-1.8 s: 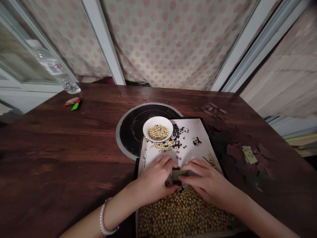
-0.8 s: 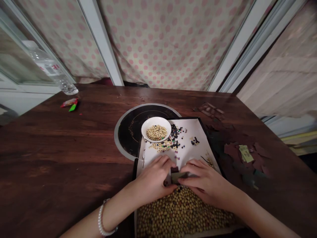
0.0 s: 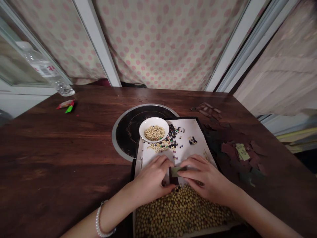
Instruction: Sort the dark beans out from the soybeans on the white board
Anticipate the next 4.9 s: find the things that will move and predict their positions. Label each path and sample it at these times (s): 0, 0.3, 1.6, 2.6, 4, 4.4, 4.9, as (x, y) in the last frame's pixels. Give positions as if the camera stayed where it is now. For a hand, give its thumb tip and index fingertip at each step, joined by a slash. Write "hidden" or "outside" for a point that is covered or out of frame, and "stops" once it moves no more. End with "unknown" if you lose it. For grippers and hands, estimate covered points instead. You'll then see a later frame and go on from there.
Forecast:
green-backed sandpaper piece: (177, 171) (177, 172) (181, 162) (183, 164) (187, 170) (188, 183) (189, 203)
dark red sandpaper piece: (173, 178) (173, 179) (172, 178) (171, 178) (173, 162) (175, 166) (175, 168)
left hand: (173, 186)/(175, 170) (173, 186)/(175, 169) (174, 192)/(175, 172) (172, 190)/(173, 173) (172, 169)/(173, 158) (175, 173)/(178, 160) (174, 177)/(177, 164)
right hand: (187, 177)/(179, 178) (188, 176)/(180, 177) (177, 161)/(175, 161) (187, 134)/(180, 131) (190, 168)/(188, 171) (189, 186)/(189, 188) (191, 209)/(186, 212)

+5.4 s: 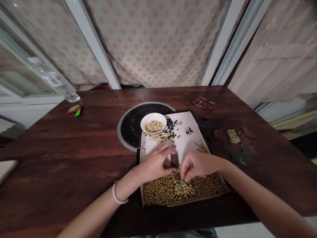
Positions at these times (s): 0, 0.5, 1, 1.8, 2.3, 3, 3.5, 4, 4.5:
green-backed sandpaper piece: (181, 182) (178, 170) (176, 154) (176, 146) (177, 146) (179, 147) hidden hidden hidden
dark red sandpaper piece: (174, 160) (175, 160) (171, 156) (170, 151) (168, 149) (170, 153) stops
scoop of soybeans: hidden (179, 171) (176, 156) (168, 150) hidden hidden hidden hidden hidden
left hand: (173, 168)/(177, 157) (170, 170)/(177, 159) (171, 162)/(171, 152) (169, 157)/(170, 144) (167, 156)/(169, 143) (170, 161)/(172, 150) (170, 161)/(172, 149) (171, 161)/(173, 150) (172, 163)/(172, 152)
right hand: (186, 183)/(182, 184) (183, 168)/(181, 169) (180, 152)/(177, 153) (181, 144)/(176, 145) (181, 144)/(177, 145) (184, 143)/(179, 142) (179, 159)/(176, 161) (183, 156)/(181, 159) (181, 159)/(176, 162)

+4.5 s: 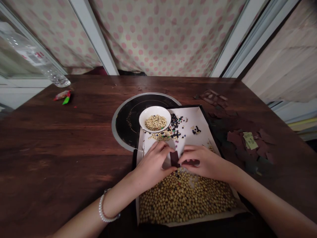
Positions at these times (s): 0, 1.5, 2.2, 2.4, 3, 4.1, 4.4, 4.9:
green-backed sandpaper piece: hidden hidden (188, 154) (188, 151) (189, 152) (186, 168) (185, 165) (179, 163)
single soybean: hidden hidden (175, 161) (175, 161) (175, 161) (171, 156) (173, 160) hidden
right hand: (185, 164)/(180, 168) (180, 163)/(177, 164) (193, 156)/(187, 154) (192, 155)/(186, 152) (187, 151)/(188, 152) (191, 168)/(189, 170) (187, 162)/(186, 164) (183, 160)/(177, 162)

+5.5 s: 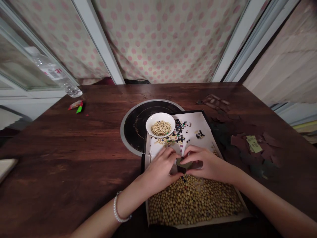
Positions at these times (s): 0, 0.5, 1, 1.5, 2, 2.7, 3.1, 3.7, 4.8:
green-backed sandpaper piece: (184, 163) (182, 163) (183, 165) (184, 166) (184, 164) (185, 164) (185, 160) (186, 159) (190, 154)
dark red sandpaper piece: (181, 168) (180, 167) (180, 160) (180, 161) (180, 166) stops
right hand: (188, 172)/(181, 168) (189, 170)/(182, 173) (190, 170)/(183, 173) (191, 170)/(185, 173) (190, 168)/(185, 171) (192, 169)/(189, 173) (192, 168)/(188, 172) (195, 162)/(184, 161) (190, 167)/(186, 170)

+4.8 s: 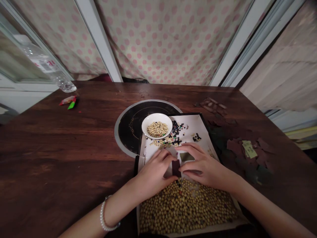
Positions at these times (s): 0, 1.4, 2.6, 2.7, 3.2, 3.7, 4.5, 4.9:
green-backed sandpaper piece: (187, 157) (187, 157) (187, 157) (187, 157) hidden hidden (187, 156) (181, 166)
right hand: (186, 171)/(181, 174) (165, 133)/(160, 129) (180, 148)/(178, 150) (180, 147)/(178, 150) (184, 168)/(180, 173) (184, 165)/(180, 167) (194, 161)/(191, 156) (192, 172)/(182, 170)

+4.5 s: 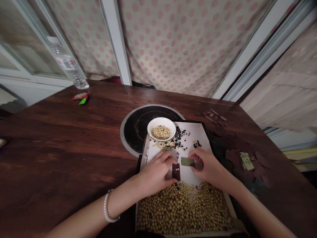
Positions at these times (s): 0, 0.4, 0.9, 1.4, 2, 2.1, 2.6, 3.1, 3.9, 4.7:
green-backed sandpaper piece: (188, 161) (181, 170) (178, 173) (178, 173) (178, 171) (177, 168) (179, 172) (179, 171) (178, 169) (178, 172)
right hand: (194, 166)/(191, 161) (191, 176)/(182, 172) (188, 177)/(175, 175) (187, 178)/(175, 176) (188, 177)/(176, 174) (189, 176)/(177, 173) (188, 177)/(177, 175) (189, 178)/(177, 175) (189, 178)/(177, 176) (189, 178)/(178, 179)

